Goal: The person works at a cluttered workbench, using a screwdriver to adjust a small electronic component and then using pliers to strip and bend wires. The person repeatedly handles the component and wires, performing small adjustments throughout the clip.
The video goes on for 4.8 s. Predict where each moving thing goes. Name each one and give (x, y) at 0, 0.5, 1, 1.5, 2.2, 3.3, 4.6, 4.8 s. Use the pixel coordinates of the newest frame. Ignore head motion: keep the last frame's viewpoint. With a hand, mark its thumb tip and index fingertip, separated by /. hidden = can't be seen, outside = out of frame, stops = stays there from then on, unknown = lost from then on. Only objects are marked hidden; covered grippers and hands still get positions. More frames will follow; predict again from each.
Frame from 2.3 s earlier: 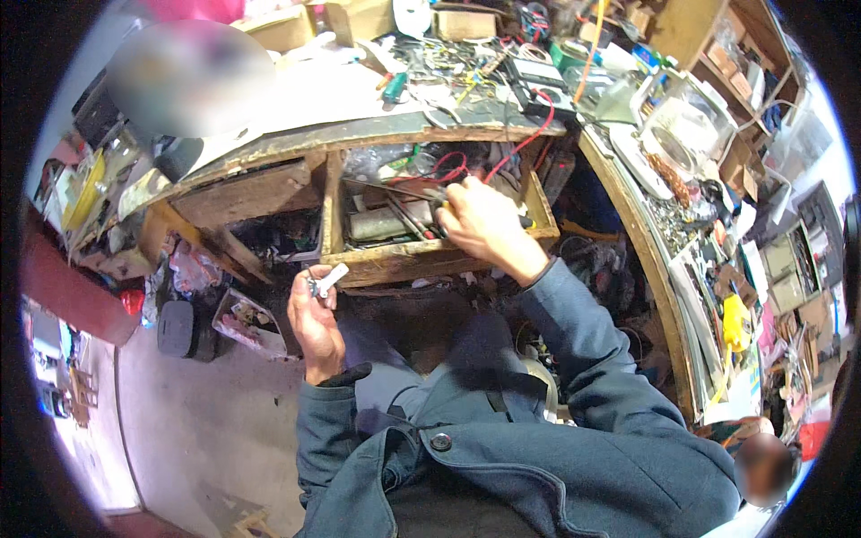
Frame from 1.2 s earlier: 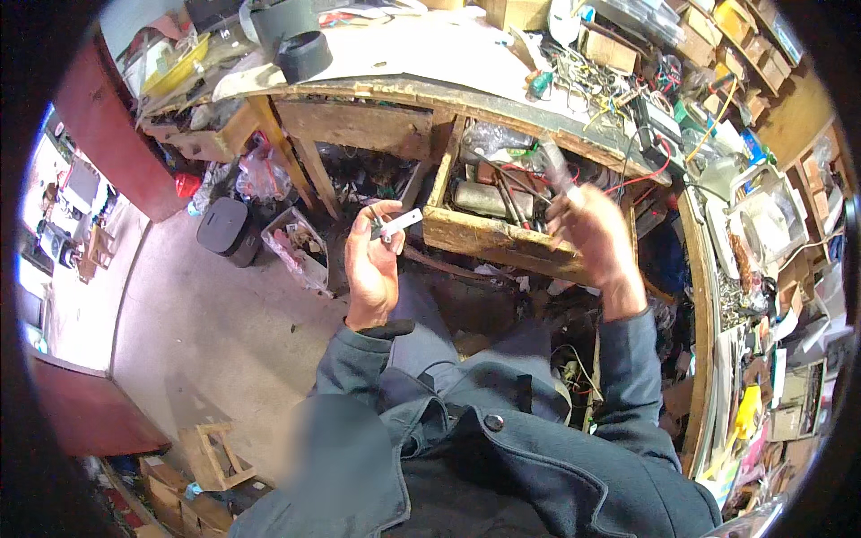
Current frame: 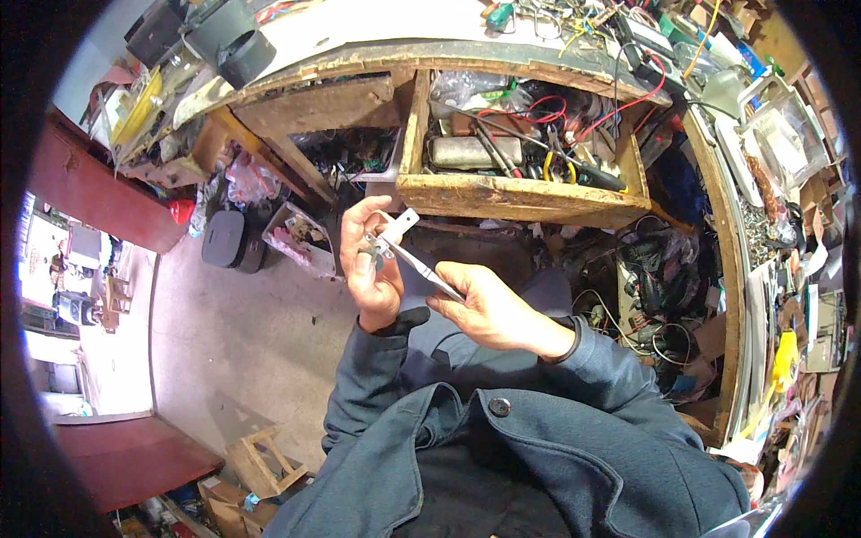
steel long-nose pliers: (430, 274) (434, 270) (443, 258) (442, 262) (444, 277) (453, 258) stops
small black and metal switch component: (375, 247) (377, 242) (388, 239) (389, 247) (392, 256) (398, 235) (393, 242) (393, 235)
flat metal bracket strip with hole: (401, 225) (401, 217) (405, 214) (407, 223) (413, 232) (421, 214) (412, 211) (416, 208)
left hand: (363, 250)/(378, 195) (361, 244)/(383, 204) (379, 239)/(394, 194) (391, 254)/(393, 196) (388, 251)/(396, 201) (397, 238)/(414, 211) (407, 237)/(406, 233) (405, 236)/(405, 236)
right hand: (428, 303)/(440, 300) (432, 305)/(447, 306) (458, 279)/(463, 272) (461, 288)/(471, 278) (449, 316)/(463, 309) (452, 290)/(464, 289) (470, 281)/(473, 275) (458, 296)/(470, 291)

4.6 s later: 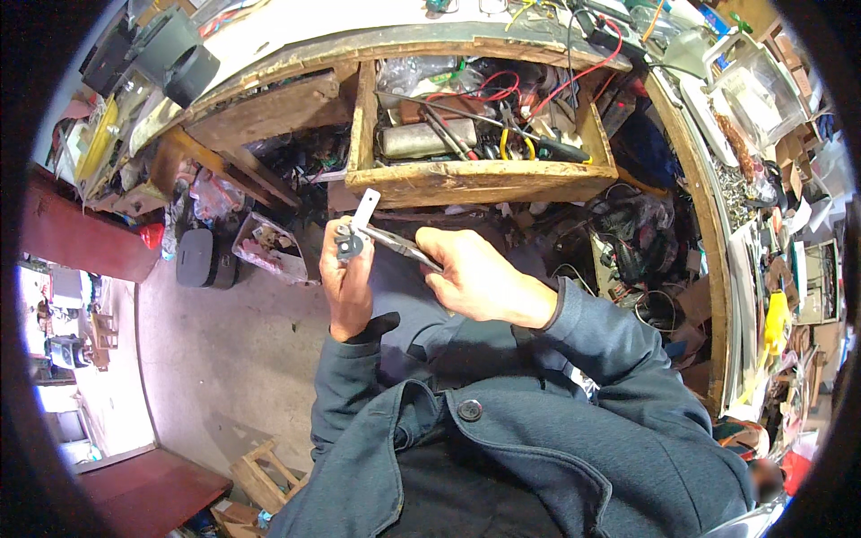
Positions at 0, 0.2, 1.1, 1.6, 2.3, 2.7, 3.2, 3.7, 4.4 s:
steel long-nose pliers: (408, 249) (407, 253) (401, 280) (391, 292) (410, 278) (419, 263) (412, 286) (409, 285) (403, 291)
small black and metal switch component: (348, 243) (347, 236) (340, 268) (330, 283) (347, 277) (363, 279) (350, 286) (342, 293) (349, 292)
flat metal bracket strip with hole: (365, 208) (368, 205) (364, 230) (351, 253) (367, 239) (373, 239) (372, 246) (364, 249) (371, 257)
left hand: (362, 236)/(361, 233) (359, 236)/(360, 235) (323, 229)/(348, 255) (325, 226)/(350, 265) (330, 236)/(368, 265) (347, 229)/(381, 258) (327, 219)/(356, 266) stops
right hand: (432, 274)/(434, 267) (420, 291)/(432, 284) (423, 315)/(422, 308) (407, 345)/(416, 332) (426, 316)/(438, 306) (451, 281)/(448, 268) (436, 319)/(442, 306) (434, 319)/(438, 307) (424, 336)/(429, 325)

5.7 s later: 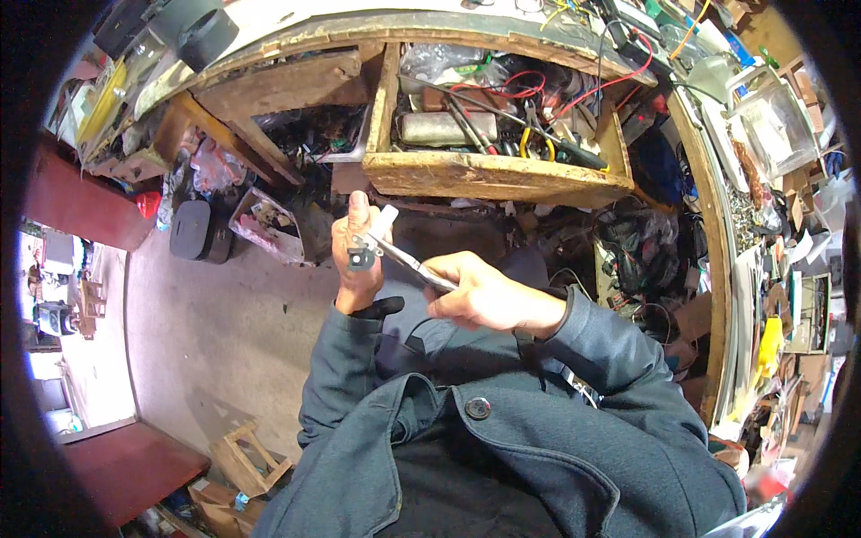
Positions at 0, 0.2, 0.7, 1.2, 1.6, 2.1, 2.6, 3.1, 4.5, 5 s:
steel long-nose pliers: (424, 270) (421, 272) (424, 268) (426, 267) (431, 265) (432, 254) (434, 247) (511, 191) (555, 14) (555, 14)
small black and metal switch component: (361, 254) (358, 265) (365, 250) (366, 245) (372, 241) (377, 226) (364, 223) (364, 186) (447, 96) (508, 69)
flat metal bracket strip with hole: (383, 222) (381, 228) (384, 222) (387, 221) (396, 218) (399, 207) (403, 196) (493, 139) hidden hidden
left hand: (351, 193)/(366, 240) (354, 195)/(370, 241) (358, 190)/(372, 234) (362, 186)/(371, 233) (367, 181)/(377, 229) (375, 173)/(391, 219) (362, 173)/(376, 222) (368, 138)/(379, 187) (438, 73)/(456, 111) (457, 86)/(457, 117)
right hand: (430, 309)/(437, 298) (439, 299)/(444, 288) (435, 311)/(436, 298) (434, 311)/(440, 296) (442, 302)/(443, 288) (444, 297)/(443, 284) (447, 287)/(447, 276) (506, 233)/(516, 226) (461, 103)/(460, 80) (506, 76)/(504, 59)

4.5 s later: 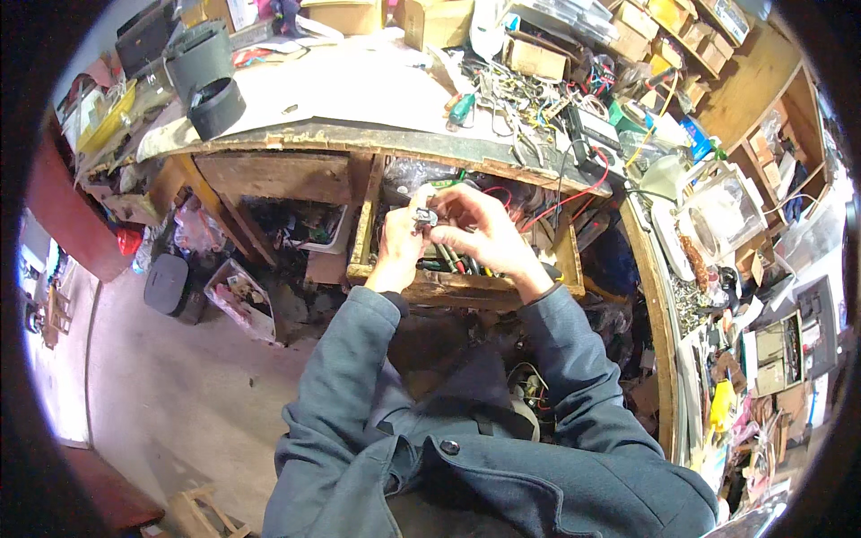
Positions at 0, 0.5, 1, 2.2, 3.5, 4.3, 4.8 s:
small black and metal switch component: (424, 217) (477, 193) (502, 185) (489, 198) (443, 220) stops
thin dark metal pin: hidden (393, 212) hidden hidden (411, 211) (408, 215) (405, 216)
left hand: (417, 193)/(429, 228) (432, 204)/(430, 232) (456, 238)/(443, 243) (455, 257)/(451, 255) (434, 220)/(441, 218) stops
right hand: (436, 228)/(436, 205) (476, 200)/(475, 183) (505, 190)/(505, 175) (506, 190)/(491, 184) (458, 224)/(449, 208) (458, 226)/(449, 214) (458, 227)/(449, 216)

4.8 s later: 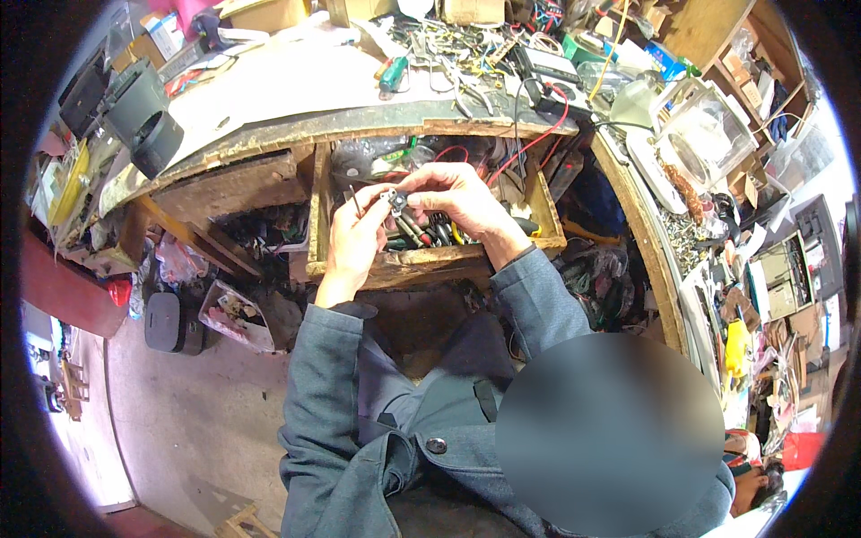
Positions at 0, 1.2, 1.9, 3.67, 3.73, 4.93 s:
thin dark metal pin: (355, 200) (341, 221) (337, 224) (339, 234) (338, 235) (349, 235)
left hand: (388, 198)/(398, 190) (388, 203)/(388, 183) (385, 203)/(386, 193) (390, 211)/(378, 185) (389, 213)/(377, 187) (398, 215)/(390, 184)

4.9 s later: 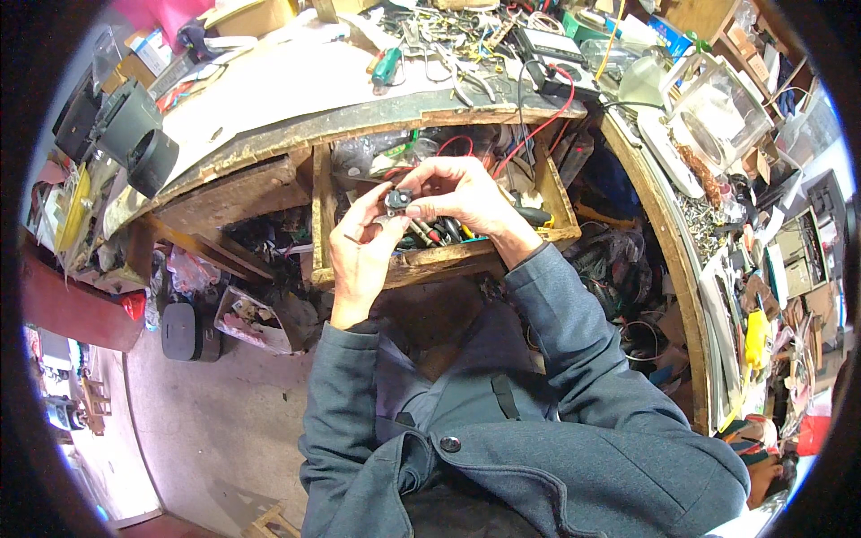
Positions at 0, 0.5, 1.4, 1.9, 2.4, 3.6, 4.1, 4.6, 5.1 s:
steel long-nose pliers: (467, 81) (467, 81) (467, 81) (457, 75) (469, 71) (434, 198) (430, 200) (429, 202) (426, 213)
small black and metal switch component: (397, 200) (398, 197) (388, 198) (388, 186) (391, 183) (393, 186) (390, 188) (388, 191) (385, 193)
thin dark metal pin: (352, 239) (345, 241) (343, 237) (348, 210) (352, 205) (354, 208) (350, 216) (347, 215) (341, 225)
left hand: (402, 215)/(391, 183) (391, 211)/(385, 204) (393, 212)/(385, 188) (389, 198)/(384, 177) (392, 196)/(386, 175) (397, 199)/(390, 178) (396, 203)/(389, 178) (394, 203)/(389, 179) (391, 208)/(388, 186)
right hand: (410, 210)/(404, 191) (410, 203)/(405, 185) (406, 194)/(400, 183) (454, 76)/(481, 70) (478, 77)/(475, 65) (473, 207)/(479, 199) (473, 209)/(476, 204) (474, 210)/(477, 207) (471, 223)/(476, 221)

